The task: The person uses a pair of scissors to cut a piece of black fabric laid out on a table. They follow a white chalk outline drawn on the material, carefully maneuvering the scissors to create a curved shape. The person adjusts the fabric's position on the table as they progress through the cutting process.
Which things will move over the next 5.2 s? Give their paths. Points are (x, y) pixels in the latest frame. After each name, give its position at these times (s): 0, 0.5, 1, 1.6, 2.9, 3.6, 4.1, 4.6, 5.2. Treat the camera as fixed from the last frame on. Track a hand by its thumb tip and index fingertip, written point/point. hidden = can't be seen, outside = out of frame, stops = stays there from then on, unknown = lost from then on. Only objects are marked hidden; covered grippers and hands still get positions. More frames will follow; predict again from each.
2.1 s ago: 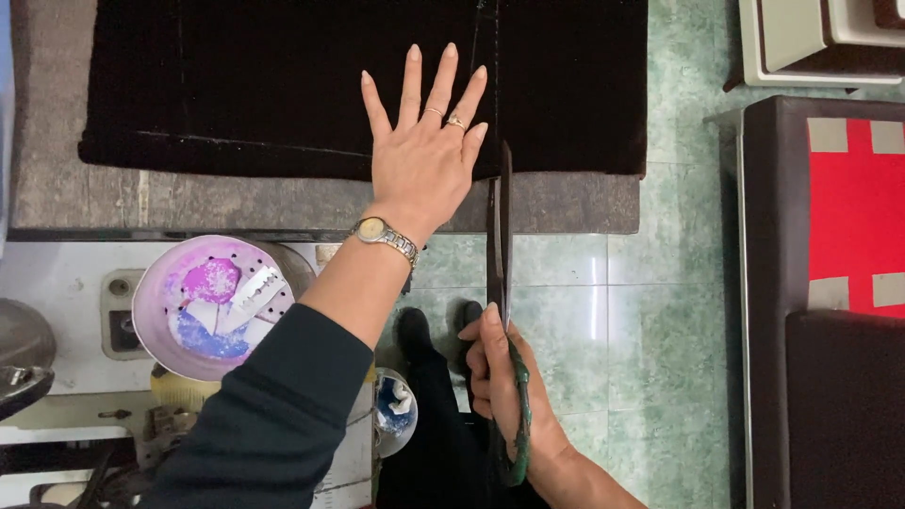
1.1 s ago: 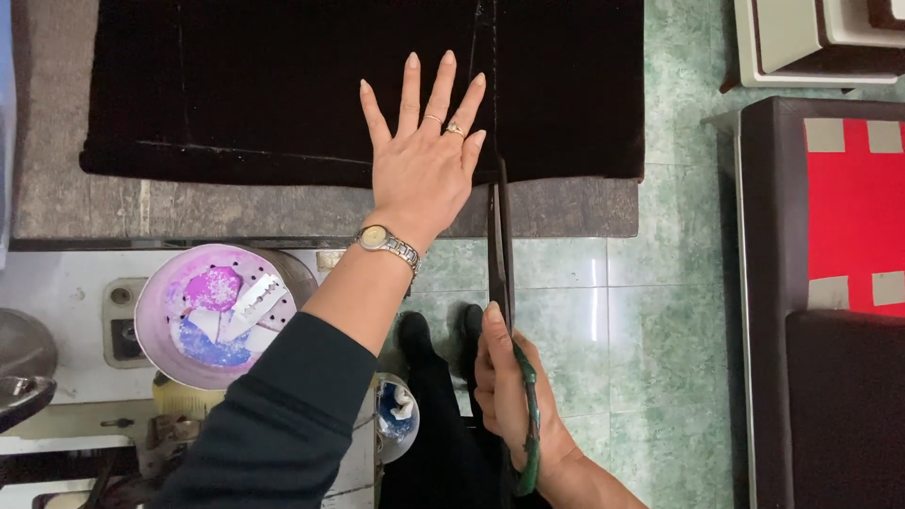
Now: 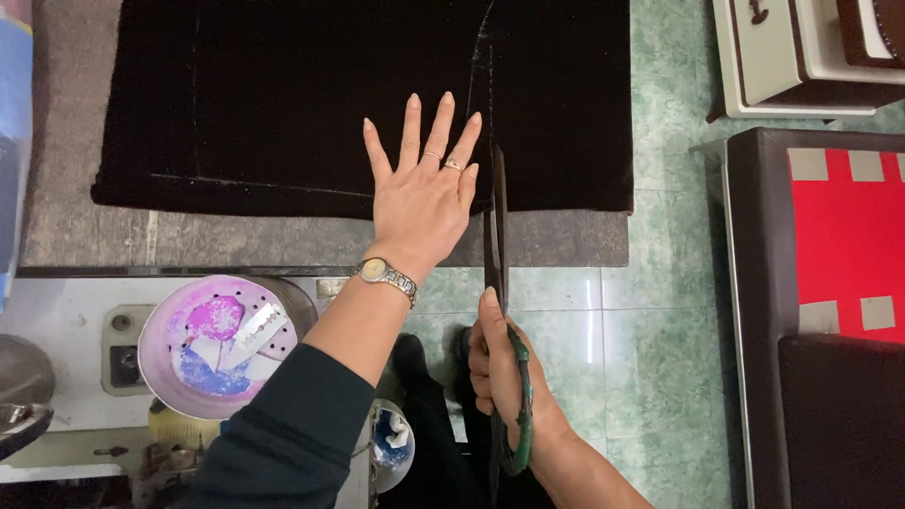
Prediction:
large green-handled scissors: (499, 300) (501, 308) (500, 271) (503, 263) (506, 215) (593, 255) (613, 113) (598, 131) (640, 143)
right hand: (486, 290)/(487, 349) (488, 296)/(498, 357) (483, 257)/(493, 319) (495, 250)/(490, 317) (497, 195)/(477, 256) (589, 255)/(586, 305) (593, 158)/(616, 175) (601, 159)/(624, 156) (650, 163)/(680, 146)

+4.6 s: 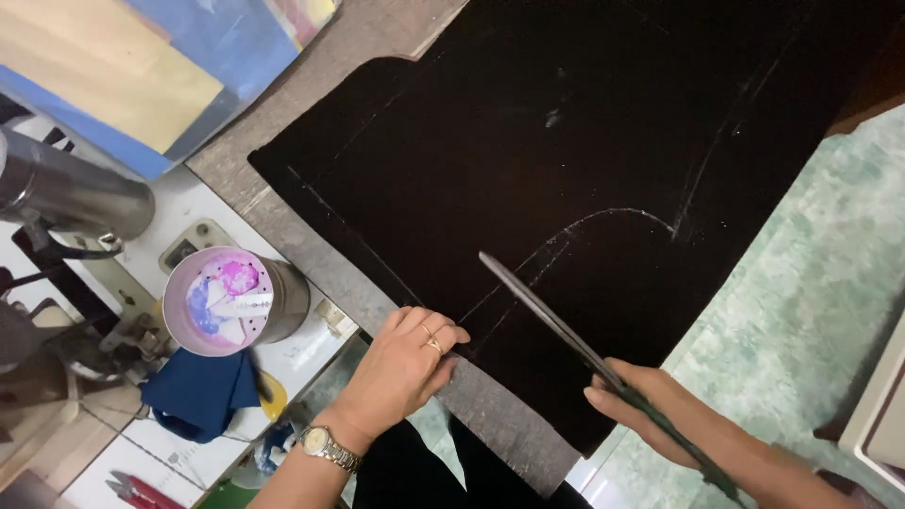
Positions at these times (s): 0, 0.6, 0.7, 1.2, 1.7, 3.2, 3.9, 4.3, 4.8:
large green-handled scissors: (601, 370) (632, 409) (630, 412) (621, 418) (622, 421) (613, 450) (594, 446) (584, 443) (578, 445)
left hand: (457, 359)/(466, 339) (444, 345)/(450, 350) (447, 348)/(454, 349) (455, 358)/(462, 349) (460, 351)/(462, 344) (457, 352)/(462, 349) (457, 366)/(467, 348) (454, 368)/(462, 345) (449, 369)/(459, 346)
right hand: (586, 393)/(607, 408) (625, 432)/(665, 442) (621, 436)/(658, 445) (609, 439)/(650, 445) (611, 443)/(648, 447) (630, 473)/(622, 491) (598, 460)/(609, 448) (589, 464)/(597, 445) (577, 472)/(586, 468)

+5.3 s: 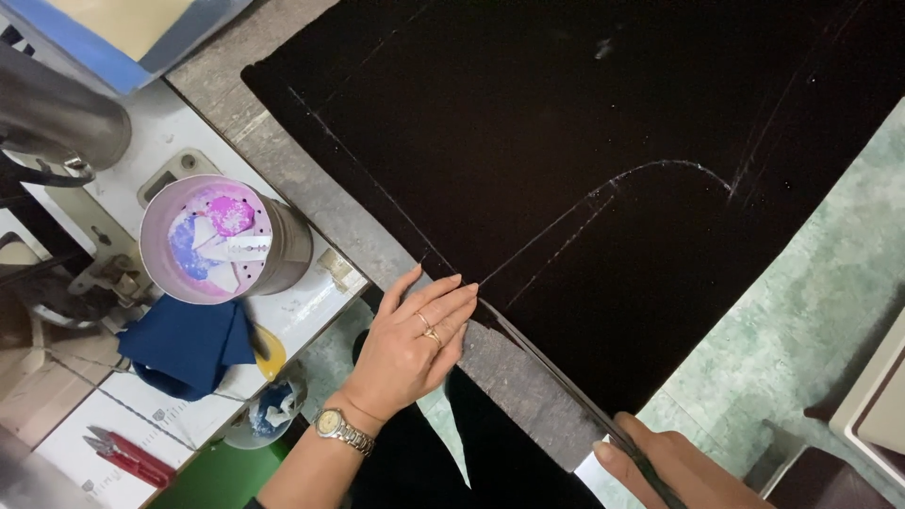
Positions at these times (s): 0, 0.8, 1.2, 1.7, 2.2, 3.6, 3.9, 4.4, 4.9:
large green-handled scissors: (602, 421) (614, 416) (610, 418) (611, 415) (621, 426) (603, 411) (603, 404) (593, 395) (601, 393)
left hand: (466, 326)/(481, 299) (469, 319)/(486, 297) (454, 311)/(477, 278) (438, 299)/(469, 268) (436, 306)/(467, 268) (439, 299)/(463, 262) (432, 290)/(450, 257) stops
right hand: (592, 445)/(616, 473) (604, 430)/(634, 451) (606, 434)/(623, 412) (599, 436)/(610, 469) (604, 445)/(654, 480) (577, 415)/(608, 453) (582, 415)/(616, 454) (566, 399)/(575, 436) (578, 397)/(591, 384)

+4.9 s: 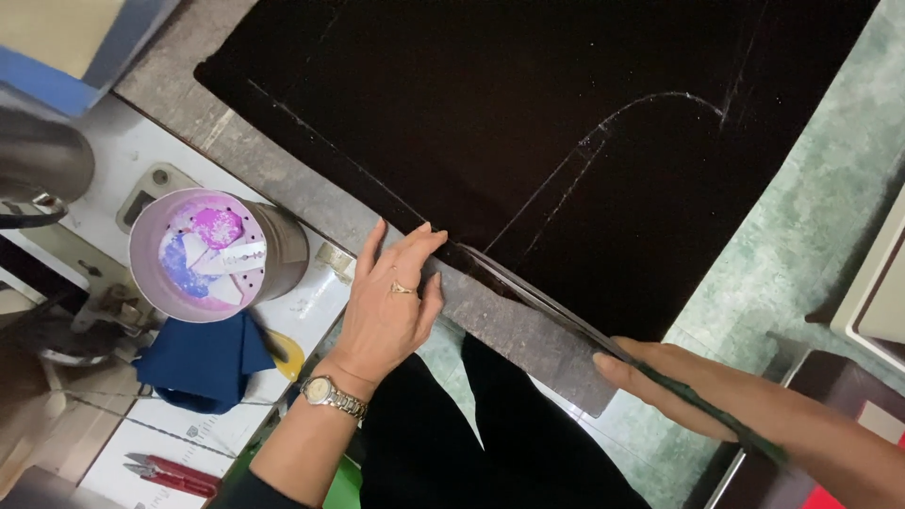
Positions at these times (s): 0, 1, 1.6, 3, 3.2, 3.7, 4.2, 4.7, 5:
large green-handled scissors: (617, 349) (593, 345) (595, 351) (567, 327) (567, 328) (566, 326) (548, 317) (547, 319) (540, 316)
left hand: (435, 273)/(442, 239) (430, 275)/(431, 246) (385, 257)/(397, 214) (386, 268)/(398, 214) (387, 268)/(399, 214) (382, 259)/(388, 210) (375, 259)/(383, 225) (374, 255)/(382, 223) (373, 260)/(381, 218)
right hand: (596, 359)/(605, 340) (573, 354)/(614, 382) (574, 363)/(606, 395) (552, 338)/(583, 370) (551, 340)/(588, 369) (550, 337)/(554, 380) (525, 321)/(535, 363) (529, 329)/(562, 365) (520, 323)/(552, 357)

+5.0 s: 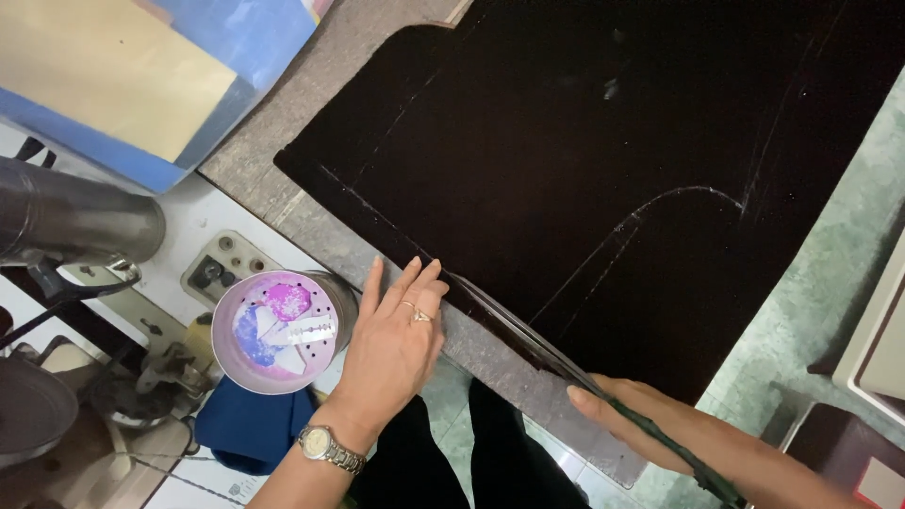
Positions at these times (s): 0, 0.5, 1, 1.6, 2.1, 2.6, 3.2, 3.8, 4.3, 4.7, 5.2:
large green-handled scissors: (588, 383) (586, 378) (589, 378) (581, 374) (566, 365) (560, 366) (547, 350) (548, 347) (524, 329) stops
left hand: (434, 325)/(445, 288) (417, 293)/(424, 249) (403, 290)/(412, 248) (400, 293)/(409, 253) (399, 301)/(407, 253) (400, 302)/(406, 256) (377, 260)/(375, 234) (377, 258)/(375, 228) (374, 256)/(366, 239) (371, 256)/(362, 246) (373, 258)/(361, 248)
right hand: (571, 391)/(599, 424) (570, 392)/(607, 418) (569, 385)/(602, 417) (559, 381)/(594, 414) (545, 368)/(567, 406) (538, 371)/(568, 405) (525, 354)/(557, 387) (526, 356)/(561, 390) (496, 334)/(532, 364) (497, 333)/(533, 364) (498, 336)/(526, 369)

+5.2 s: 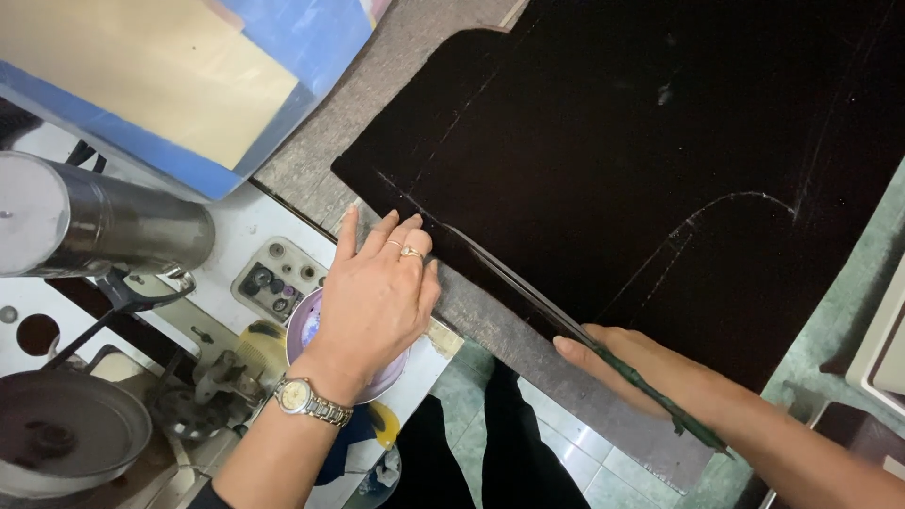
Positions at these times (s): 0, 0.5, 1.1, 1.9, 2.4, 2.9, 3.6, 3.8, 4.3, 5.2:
large green-handled scissors: (581, 335) (589, 338) (559, 315) (557, 316) (569, 316) (539, 292) (538, 287) (518, 272) (514, 274) (499, 264)
left hand: (436, 265)/(421, 255) (404, 232)/(400, 193) (399, 232)/(388, 200) (397, 230)/(382, 179) (395, 229)/(377, 183) (394, 231)/(378, 186) (399, 233)/(374, 183) stops
right hand: (559, 343)/(585, 376) (566, 343)/(593, 379) (534, 314)/(555, 362) (538, 321)/(573, 364) (544, 321)/(586, 359) (504, 289)/(546, 331) (505, 285)/(551, 332) (487, 269)/(529, 317) (485, 277)/(518, 315) (466, 265)/(506, 311)

